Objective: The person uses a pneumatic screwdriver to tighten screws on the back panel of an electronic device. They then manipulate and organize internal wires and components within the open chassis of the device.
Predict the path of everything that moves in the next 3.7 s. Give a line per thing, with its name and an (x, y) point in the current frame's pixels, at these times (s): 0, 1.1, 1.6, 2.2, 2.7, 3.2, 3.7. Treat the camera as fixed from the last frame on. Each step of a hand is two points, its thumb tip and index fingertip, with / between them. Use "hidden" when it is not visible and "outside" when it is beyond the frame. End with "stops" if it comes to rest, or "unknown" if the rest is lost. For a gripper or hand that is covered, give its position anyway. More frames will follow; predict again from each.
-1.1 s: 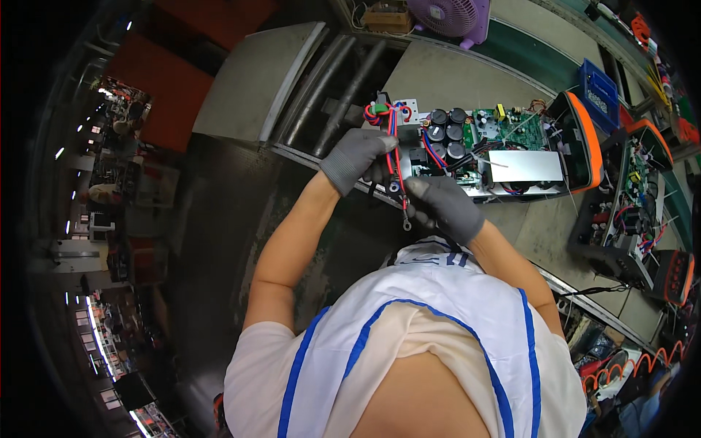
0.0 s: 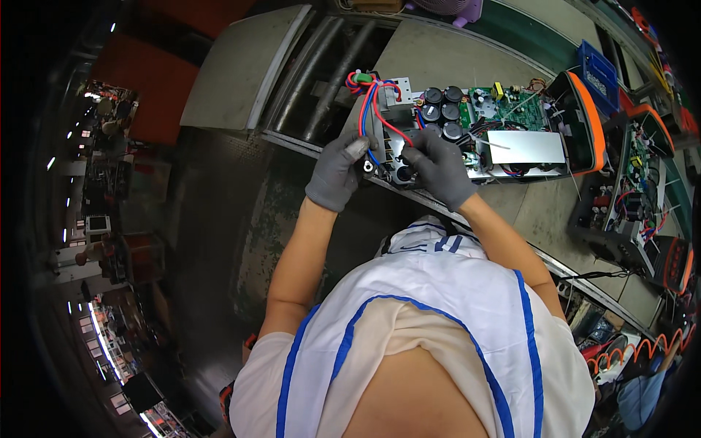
red and blue wire bundle: (371, 115) (376, 110) (370, 108) (368, 108) (367, 102) (374, 104) (375, 110)
left hand: (363, 139)/(372, 140) (375, 139)/(379, 133) (364, 148)/(372, 145) (367, 150)/(371, 139) (372, 144)/(372, 134) (400, 164)/(381, 132) (398, 173)/(375, 149)
right hand: (407, 153)/(412, 151) (410, 152)/(413, 145) (396, 144)/(399, 140) (392, 138)/(391, 123) (388, 142)/(379, 124) (395, 142)/(401, 131) (394, 131)/(393, 120)

